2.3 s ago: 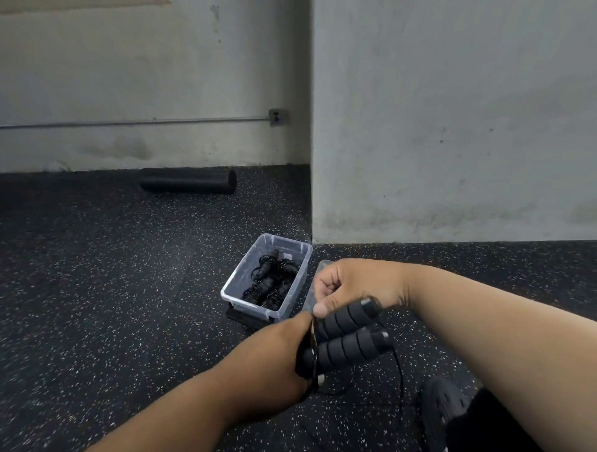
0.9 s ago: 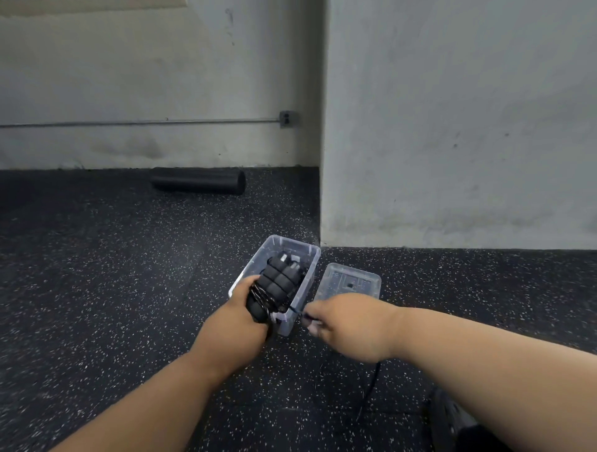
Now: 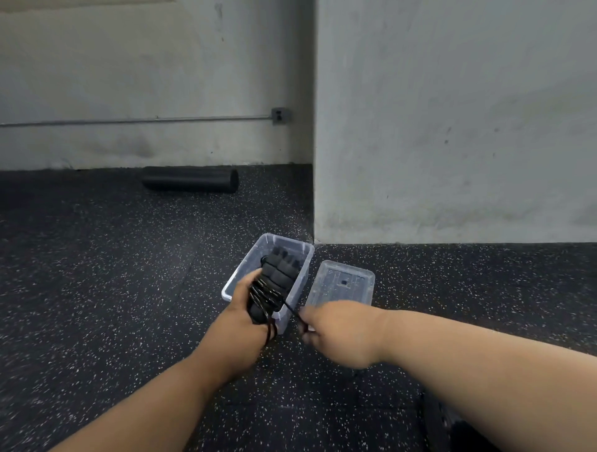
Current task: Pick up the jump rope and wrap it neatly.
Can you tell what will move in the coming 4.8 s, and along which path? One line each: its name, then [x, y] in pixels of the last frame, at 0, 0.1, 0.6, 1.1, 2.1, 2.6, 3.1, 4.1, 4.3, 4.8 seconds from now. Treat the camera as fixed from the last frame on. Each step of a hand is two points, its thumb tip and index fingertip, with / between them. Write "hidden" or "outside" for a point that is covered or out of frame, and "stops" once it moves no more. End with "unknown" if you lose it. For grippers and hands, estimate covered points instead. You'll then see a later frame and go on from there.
black jump rope with foam handles: [271, 288] [281, 304] [298, 306] [276, 292] [270, 287] [306, 327] [288, 296] [289, 301] [287, 302] [273, 299]
left hand: [279, 322]/[269, 265] [271, 333]/[278, 280] [298, 343]/[301, 284] [276, 331]/[274, 270] [276, 324]/[269, 269] [288, 361]/[308, 308] [295, 343]/[301, 292] [302, 336]/[290, 301] [303, 341]/[297, 296] [285, 314]/[286, 310]
right hand: [308, 333]/[312, 338] [309, 339]/[316, 343] [316, 289]/[337, 301] [320, 327]/[317, 328] [314, 328]/[306, 327] [311, 301]/[327, 295] [309, 281]/[323, 289] [327, 254]/[340, 267] [327, 252]/[337, 266] [316, 264]/[327, 272]

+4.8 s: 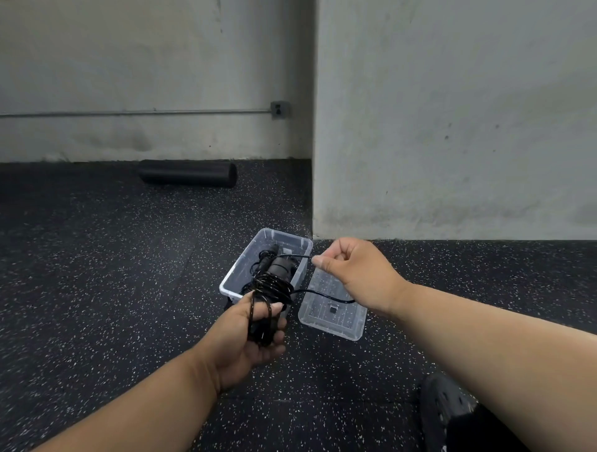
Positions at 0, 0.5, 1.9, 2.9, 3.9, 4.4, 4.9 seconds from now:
black jump rope with foam handles: [271, 294] [258, 286] [266, 293] [274, 291] [277, 287] stops
left hand: [283, 309]/[284, 305] [268, 296]/[267, 293] [270, 310]/[276, 304] [294, 315]/[267, 275] [275, 278]/[272, 271] [270, 282]/[274, 274] [268, 284]/[271, 274]
right hand: [315, 259]/[326, 267] [302, 288]/[320, 296] [284, 285]/[306, 305] [285, 315]/[300, 320] [296, 299]/[306, 309] [297, 285]/[301, 300] [296, 290]/[296, 299]

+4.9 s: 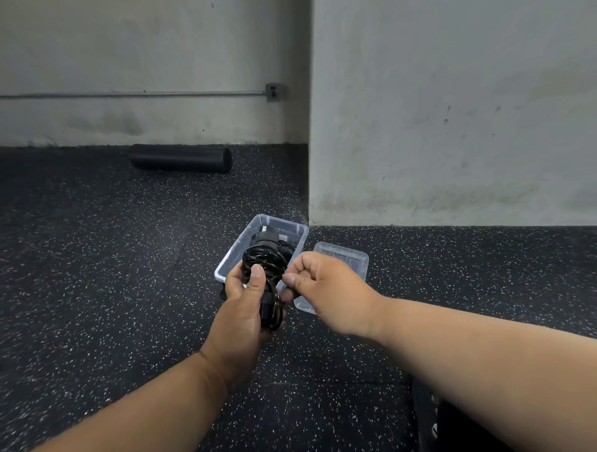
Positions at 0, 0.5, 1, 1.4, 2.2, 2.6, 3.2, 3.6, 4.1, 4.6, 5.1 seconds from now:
black jump rope with foam handles: [267, 270] [267, 270] [262, 268] [256, 266] [256, 264] [260, 268] [269, 269] [271, 272] [266, 269] [274, 272] [269, 270]
left hand: [261, 268]/[265, 259] [259, 264]/[265, 257] [257, 261]/[261, 257] [249, 258]/[250, 254] [249, 254]/[260, 257] [255, 262]/[264, 257] [256, 265]/[280, 274] [258, 269]/[281, 285] [253, 266]/[272, 273] [265, 271]/[275, 272] [262, 266]/[266, 268]
right hand: [289, 275]/[290, 284] [280, 284]/[282, 289] [297, 291]/[291, 283] [333, 309]/[343, 286] [299, 273]/[306, 294] [286, 291]/[306, 305] [310, 270]/[320, 261] [327, 291]/[320, 296] [319, 236]/[325, 258] [306, 260]/[301, 274] [293, 283]/[302, 277]

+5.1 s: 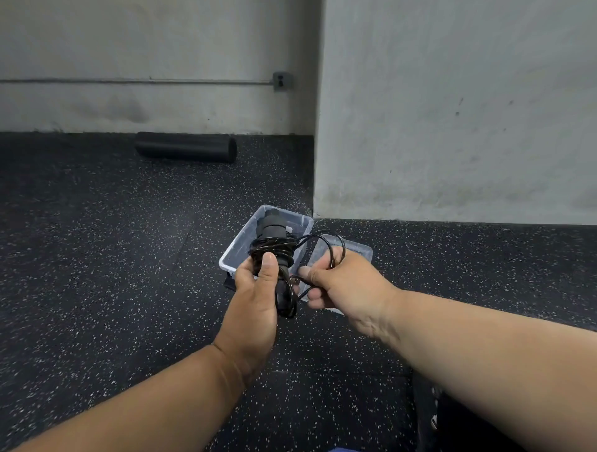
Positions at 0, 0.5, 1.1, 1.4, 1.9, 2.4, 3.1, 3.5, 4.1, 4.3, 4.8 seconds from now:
black jump rope with foam handles: [277, 258] [281, 260] [287, 262] [285, 262] [279, 262] [271, 263] [271, 261] [264, 260] [292, 266] [286, 263] [303, 271]
left hand: [271, 253]/[273, 256] [284, 252]/[275, 255] [292, 267]/[272, 257] [296, 270]/[271, 257] [293, 269]/[266, 260] [287, 267]/[253, 260] [274, 263]/[265, 259] [271, 265]/[255, 252] [297, 283]/[289, 254] [294, 276]/[285, 249] [316, 292]/[304, 255]
right hand: [300, 271]/[310, 266] [295, 273]/[304, 268] [284, 324]/[298, 282] [289, 321]/[307, 287] [288, 317]/[302, 284] [311, 295]/[316, 309] [336, 247]/[331, 255] [318, 273]/[310, 273] [340, 257]/[311, 226] [337, 245]/[308, 232] [333, 250]/[303, 227]

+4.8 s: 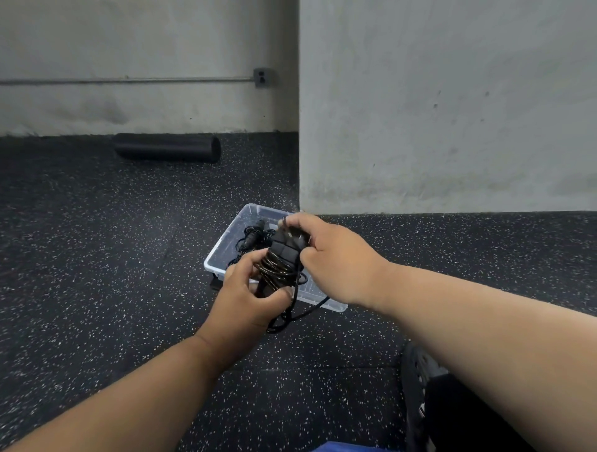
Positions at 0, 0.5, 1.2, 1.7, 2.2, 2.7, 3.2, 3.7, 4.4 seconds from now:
black jump rope with foam handles: [280, 269] [265, 271] [259, 267] [246, 274] [257, 276] [260, 282] [269, 285] [276, 277] [274, 272]
left hand: [294, 290]/[281, 253] [274, 282]/[246, 231] [259, 271]/[252, 254] [246, 268]/[230, 257] [254, 277]/[284, 272] [256, 279]/[287, 274] [270, 262]/[280, 257] [304, 304]/[290, 257] [268, 266]/[267, 246]
right hand: [310, 246]/[278, 225] [291, 270]/[255, 260] [306, 238]/[297, 217] [296, 238]/[277, 220] [289, 256]/[276, 238] [275, 273]/[282, 269] [282, 260]/[295, 268] [285, 251]/[295, 260] [280, 260]/[287, 265]

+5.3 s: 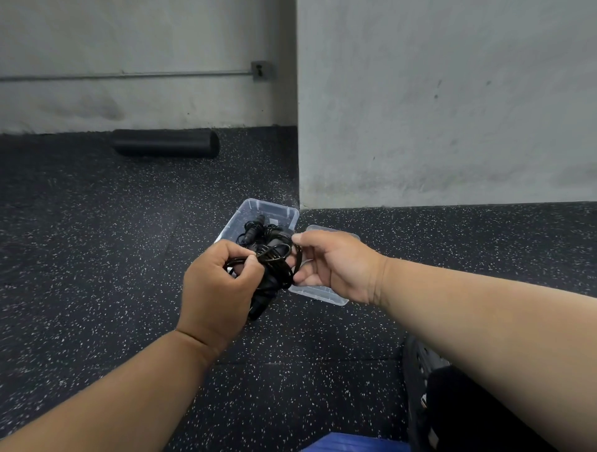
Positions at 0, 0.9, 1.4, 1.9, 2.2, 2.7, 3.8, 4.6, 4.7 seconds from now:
black jump rope with foam handles: [271, 267] [272, 268] [273, 300] [279, 300] [283, 303] [291, 323] [278, 314] [272, 271] [270, 267]
left hand: [252, 259]/[255, 264] [272, 260]/[269, 248] [273, 261]/[301, 279] [277, 280]/[296, 286] [279, 286]/[304, 288] [310, 300]/[308, 298] [280, 294]/[297, 290] [275, 289]/[272, 279] [273, 285]/[270, 277]
right hand: [291, 242]/[289, 252] [294, 256]/[285, 260] [286, 271]/[271, 281] [301, 260]/[291, 268] [310, 245]/[299, 251] [288, 277]/[286, 262] [276, 272]/[270, 268] [277, 241]/[294, 252] [277, 237]/[289, 252]

